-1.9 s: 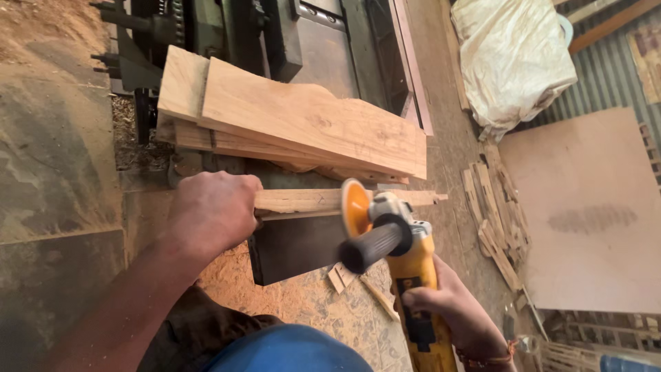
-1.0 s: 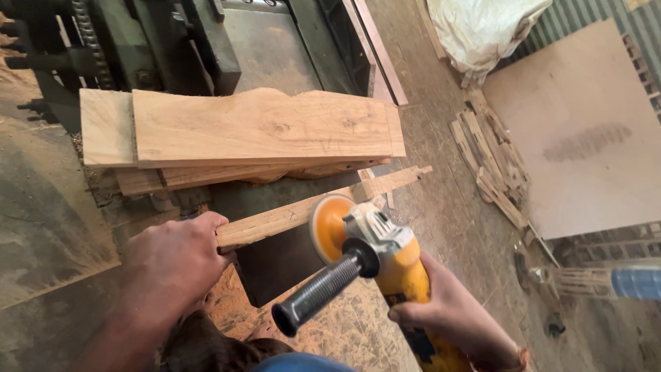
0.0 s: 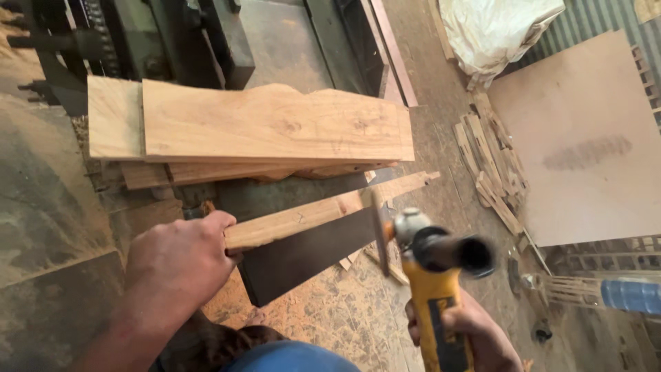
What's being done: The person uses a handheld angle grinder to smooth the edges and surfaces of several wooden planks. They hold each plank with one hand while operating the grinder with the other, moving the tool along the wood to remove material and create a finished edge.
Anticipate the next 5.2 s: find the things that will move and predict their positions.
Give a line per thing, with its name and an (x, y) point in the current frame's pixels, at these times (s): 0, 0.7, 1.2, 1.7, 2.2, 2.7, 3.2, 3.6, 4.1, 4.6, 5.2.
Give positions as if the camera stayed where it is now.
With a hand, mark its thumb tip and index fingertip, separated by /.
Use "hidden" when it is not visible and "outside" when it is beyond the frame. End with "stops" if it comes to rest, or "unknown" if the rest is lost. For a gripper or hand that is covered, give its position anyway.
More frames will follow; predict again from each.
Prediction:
yellow angle grinder: (430, 277) (426, 259) (404, 260) (426, 242) (423, 234) (409, 247) (422, 243) (419, 248) (392, 259) (488, 280) (477, 251)
wooden plank with curved edge and dark knot: (302, 218) (301, 222) (292, 219) (293, 216) (293, 216) (293, 213) (291, 213) (293, 210) (290, 207) (311, 203) (294, 208)
left hand: (226, 251)/(228, 224) (226, 248)/(234, 227) (239, 250)/(232, 228) (229, 244)/(228, 229) (226, 237)/(228, 231) (237, 242)/(229, 229) (235, 242)/(223, 234) (232, 235)/(227, 225) (246, 237)/(229, 225) (231, 236)/(226, 193) (223, 204)/(225, 206)
right hand: (449, 316)/(414, 283) (442, 284)/(412, 266) (406, 310)/(384, 273) (446, 270)/(409, 257) (441, 260)/(408, 247) (417, 277)/(394, 250) (438, 274)/(404, 249) (431, 276)/(402, 261) (399, 307)/(376, 267) (501, 327)/(461, 273) (479, 303)/(473, 248)

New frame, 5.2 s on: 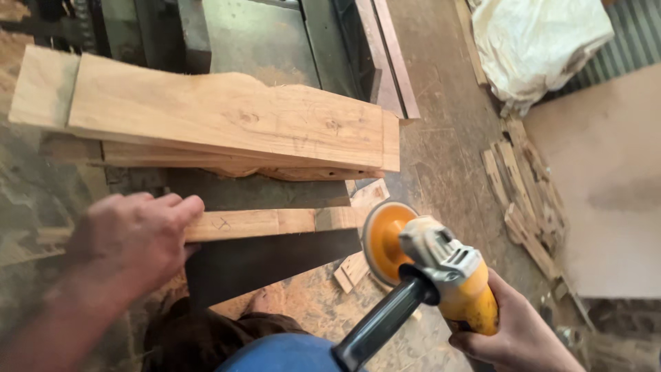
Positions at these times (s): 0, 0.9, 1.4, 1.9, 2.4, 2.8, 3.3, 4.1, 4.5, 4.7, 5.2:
yellow angle grinder: (456, 281) (406, 244) (419, 246) (413, 235) (418, 239) (438, 248) (423, 237) (427, 240) (434, 244) (417, 243) (428, 256)
wooden plank with curved edge and dark knot: (258, 222) (244, 224) (247, 223) (253, 225) (252, 224) (251, 224) (257, 226) (244, 224) (239, 224) (237, 223) (234, 223)
left hand: (181, 213)/(186, 216) (185, 212)/(187, 215) (187, 210)/(191, 215) (192, 211)/(193, 216) (195, 208)/(192, 217) (198, 209)/(194, 217) (199, 208)/(200, 214) (187, 207)/(180, 218) (177, 206)/(177, 218) (175, 205)/(171, 219) (167, 210)/(169, 214)
right hand: (455, 339)/(454, 277) (438, 299)/(419, 231) (448, 297)/(432, 235) (439, 283)/(424, 224) (445, 287)/(428, 229) (462, 299)/(448, 237) (446, 292)/(437, 238) (449, 291)/(440, 241) (444, 295)/(440, 241) (430, 296)/(428, 245) (429, 304)/(423, 246)

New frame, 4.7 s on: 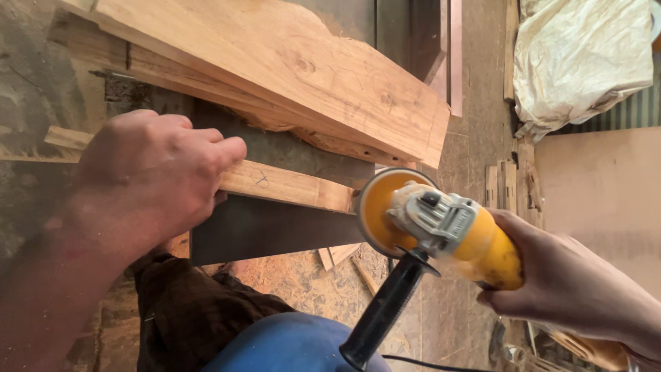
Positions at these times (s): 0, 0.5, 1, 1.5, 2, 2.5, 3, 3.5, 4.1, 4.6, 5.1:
yellow angle grinder: (471, 238) (476, 252) (474, 256) (458, 227) (490, 233) (464, 224) (470, 244) (450, 256) (441, 253) (429, 267) (437, 260)
wooden plank with curved edge and dark knot: (277, 184) (273, 183) (265, 184) (274, 184) (271, 181) (275, 180) (264, 175) (275, 181) (276, 186) (267, 190) (268, 187)
left hand: (212, 153)/(206, 168) (203, 158)/(204, 162) (205, 187)/(191, 167) (199, 165)/(204, 164) (193, 159)/(194, 167) (199, 154)/(205, 162) (205, 164)/(198, 152) (245, 207)/(257, 137) (259, 202)/(250, 171) (234, 190)/(243, 171) (251, 200)/(251, 168)
right hand: (480, 299)/(481, 241) (470, 303)/(469, 239) (463, 308)/(465, 251) (481, 286)/(466, 207) (496, 295)/(499, 229) (475, 283)/(473, 210) (463, 292)/(465, 231) (439, 302)/(440, 250) (436, 293)/(433, 238) (423, 309)/(422, 256) (433, 300)/(429, 244)

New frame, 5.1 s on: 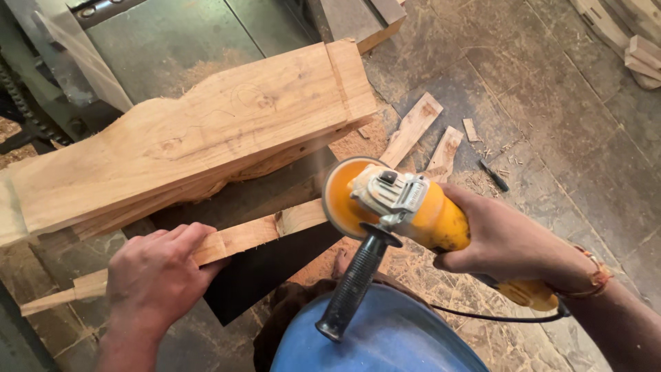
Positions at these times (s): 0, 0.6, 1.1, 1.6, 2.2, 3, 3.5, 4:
yellow angle grinder: (428, 213) (457, 211) (473, 222) (424, 222) (475, 212) (504, 235) (422, 229) (458, 226)
wooden plank with curved edge and dark knot: (232, 240) (233, 237) (236, 235) (238, 236) (239, 235) (244, 232) stops
left hand: (222, 258)/(206, 236) (225, 258)/(204, 232) (223, 251)/(202, 232) (227, 254)/(210, 229) stops
right hand: (433, 263)/(418, 197) (465, 262)/(463, 195) (460, 274)/(464, 216) (422, 271)/(416, 210) (474, 262)/(481, 202) (483, 286)/(498, 233) (420, 281)/(417, 210) (452, 274)/(456, 211)

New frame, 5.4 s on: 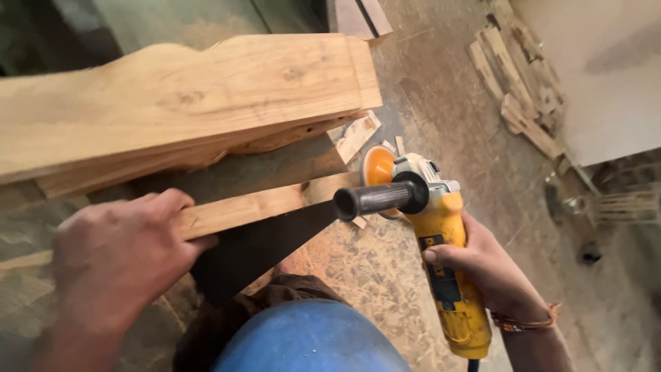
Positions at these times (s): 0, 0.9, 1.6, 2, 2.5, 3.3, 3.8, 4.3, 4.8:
yellow angle grinder: (438, 221) (439, 215) (393, 228) (444, 248) (524, 270) (464, 246) (432, 226) (445, 219) (459, 212)
wooden plank with curved edge and dark knot: (238, 211) (231, 215) (229, 215) (240, 216) (233, 257) (235, 222) (241, 235) (224, 235) (209, 233)
left hand: (209, 240)/(177, 216) (199, 230)/(181, 227) (198, 226)/(184, 224) (185, 236)/(194, 219) (179, 307)/(192, 286) (204, 240)/(195, 223) (224, 256)/(204, 232) (210, 260)/(185, 232) (194, 262)/(170, 229)
right hand: (427, 253)/(421, 221) (437, 241)/(427, 228) (386, 262)/(383, 234) (452, 284)/(417, 246) (549, 307)/(492, 252) (461, 292)/(452, 246) (436, 268)/(416, 202) (452, 260)/(431, 205) (467, 254)/(453, 198)

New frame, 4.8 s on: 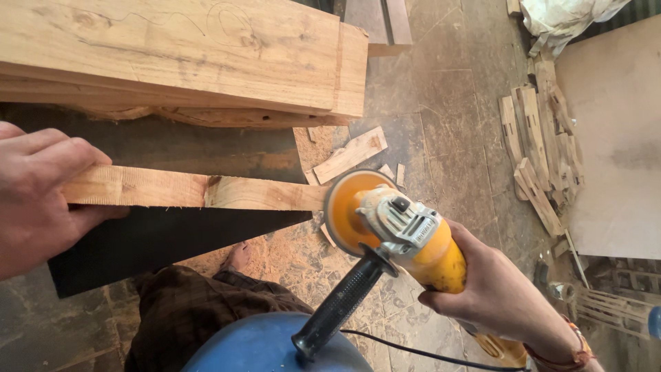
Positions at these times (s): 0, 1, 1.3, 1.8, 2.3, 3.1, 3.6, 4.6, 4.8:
yellow angle grinder: (430, 250) (411, 243) (420, 247) (453, 251) (449, 258) (364, 226) (371, 214) (440, 225) (440, 241)
wooden plank with curved edge and dark knot: (145, 187) (145, 185) (136, 183) (142, 177) (143, 153) (91, 160) (91, 160) (45, 79) (84, 104)
left hand: (118, 213)/(100, 168) (116, 209)/(96, 166) (113, 204)/(93, 164) (117, 198)/(97, 158) (123, 177)/(87, 127) (292, 313)/(270, 252) (317, 307)/(287, 247) (151, 140)/(56, 21) (63, 132)/outside
right hand: (422, 300)/(430, 232) (404, 294)/(406, 231) (413, 296)/(415, 222) (435, 293)/(451, 228) (422, 302)/(440, 243) (363, 284)/(356, 193) (371, 269)/(359, 186) (421, 256)/(434, 217) (421, 270)/(428, 229)

